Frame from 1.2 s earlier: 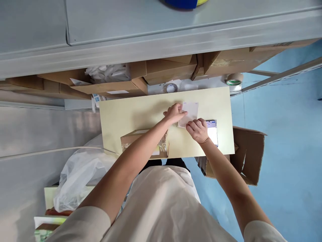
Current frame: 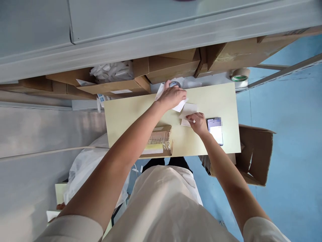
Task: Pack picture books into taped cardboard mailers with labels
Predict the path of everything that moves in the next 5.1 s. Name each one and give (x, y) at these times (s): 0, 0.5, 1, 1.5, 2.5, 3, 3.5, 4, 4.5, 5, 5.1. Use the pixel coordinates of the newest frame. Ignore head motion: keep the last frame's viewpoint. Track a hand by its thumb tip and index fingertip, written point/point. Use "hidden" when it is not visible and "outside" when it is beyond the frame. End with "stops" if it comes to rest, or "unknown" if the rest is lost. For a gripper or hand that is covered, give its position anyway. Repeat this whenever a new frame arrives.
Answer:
white adhesive label: (172, 98) (170, 125) (135, 181) (117, 208) (134, 159) (135, 155) (127, 161) (147, 177) (148, 158) (148, 146) (148, 147)
left hand: (185, 98)/(185, 102) (158, 133)/(159, 125) (106, 209)/(122, 187) (108, 219)/(121, 202) (74, 156)/(79, 157) unknown
right hand: (190, 119)/(187, 120) (183, 126)/(193, 113) (132, 190)/(120, 187) (121, 210)/(113, 205) (149, 174)/(155, 169) (142, 171)/(144, 168) (120, 197)/(123, 179) (163, 167)/(167, 157) (159, 153)/(164, 151) (159, 144)/(163, 138) (159, 144)/(163, 137)

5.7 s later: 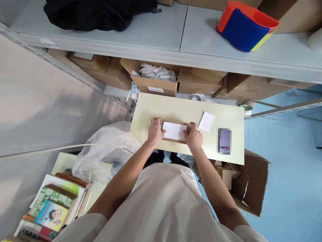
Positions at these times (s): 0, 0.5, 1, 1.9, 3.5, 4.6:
white adhesive label: (175, 131) (175, 131) (175, 131) (174, 131) (310, 222) hidden
taped cardboard mailer: (175, 131) (175, 131) (175, 132) (174, 131) (293, 219) hidden
left hand: (164, 131)/(161, 119) (167, 137)/(168, 124) (169, 145)/(171, 131) (159, 131)/(155, 118) (280, 204)/(275, 187) (108, 165)/(110, 160)
right hand: (187, 131)/(190, 124) (183, 138)/(187, 126) (177, 146)/(180, 132) (188, 140)/(200, 131) (276, 236)/outside (128, 152)/(125, 151)

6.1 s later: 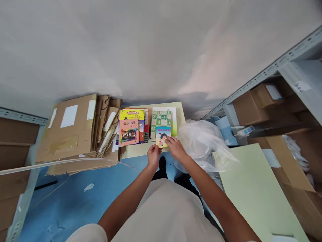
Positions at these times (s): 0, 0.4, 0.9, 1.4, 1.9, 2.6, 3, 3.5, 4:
small blue and yellow picture book: (163, 136) (236, 163) outside outside outside outside outside outside outside
left hand: (159, 144)/(158, 147) (208, 158)/(204, 157) (293, 231)/(278, 217) (301, 234)/(283, 222) outside/(296, 237) outside/(298, 236) outside/(292, 233) outside outside/(309, 236)
right hand: (170, 146)/(164, 141) (225, 172)/(231, 162) outside/(320, 240) outside outside outside outside outside outside

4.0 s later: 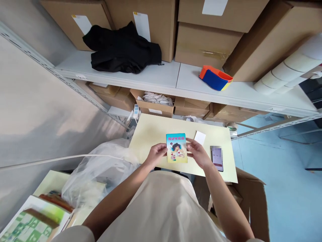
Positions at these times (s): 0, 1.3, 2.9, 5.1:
small blue and yellow picture book: (177, 148) (144, 122) stops
orange and blue tape dispenser: (216, 78) hidden (218, 82) (195, 149)
left hand: (170, 149)/(170, 148) (140, 127)/(142, 123) (223, 82)/(219, 80) (156, 162)/(155, 158)
right hand: (186, 145)/(185, 141) (149, 125)/(149, 123) (230, 84)/(228, 82) (181, 154)/(179, 147)

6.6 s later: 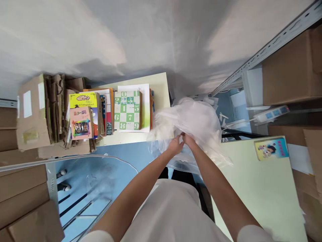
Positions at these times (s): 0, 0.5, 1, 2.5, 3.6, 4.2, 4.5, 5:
translucent white wrapping sheet: (182, 139) (170, 178) (182, 154) hidden outside (277, 232) (278, 230) (306, 239)
left hand: (183, 143)/(181, 135) (180, 169)/(183, 171) (181, 146)/(184, 138) outside (253, 158)/(255, 151) (224, 180)/(237, 174) (224, 176)/(236, 170) unknown

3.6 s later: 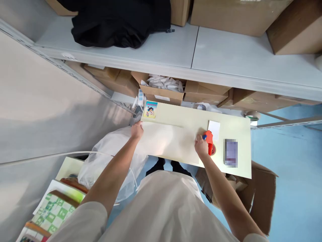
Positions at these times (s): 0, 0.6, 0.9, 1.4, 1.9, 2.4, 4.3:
small blue and yellow picture book: (150, 110) (150, 110) (150, 110) (151, 110) (174, 127) (184, 141) (184, 137)
translucent white wrapping sheet: (169, 140) (166, 139) (165, 138) (157, 132) (157, 132) (167, 140) (169, 134)
left hand: (142, 126)/(142, 121) (160, 146)/(161, 134) (158, 144)/(158, 133) unknown
right hand: (197, 141)/(197, 135) (184, 149)/(186, 140) (184, 149)/(186, 140) (153, 119)/(154, 114) (179, 130)/(180, 129) (191, 147)/(190, 144) (182, 144)/(181, 141)

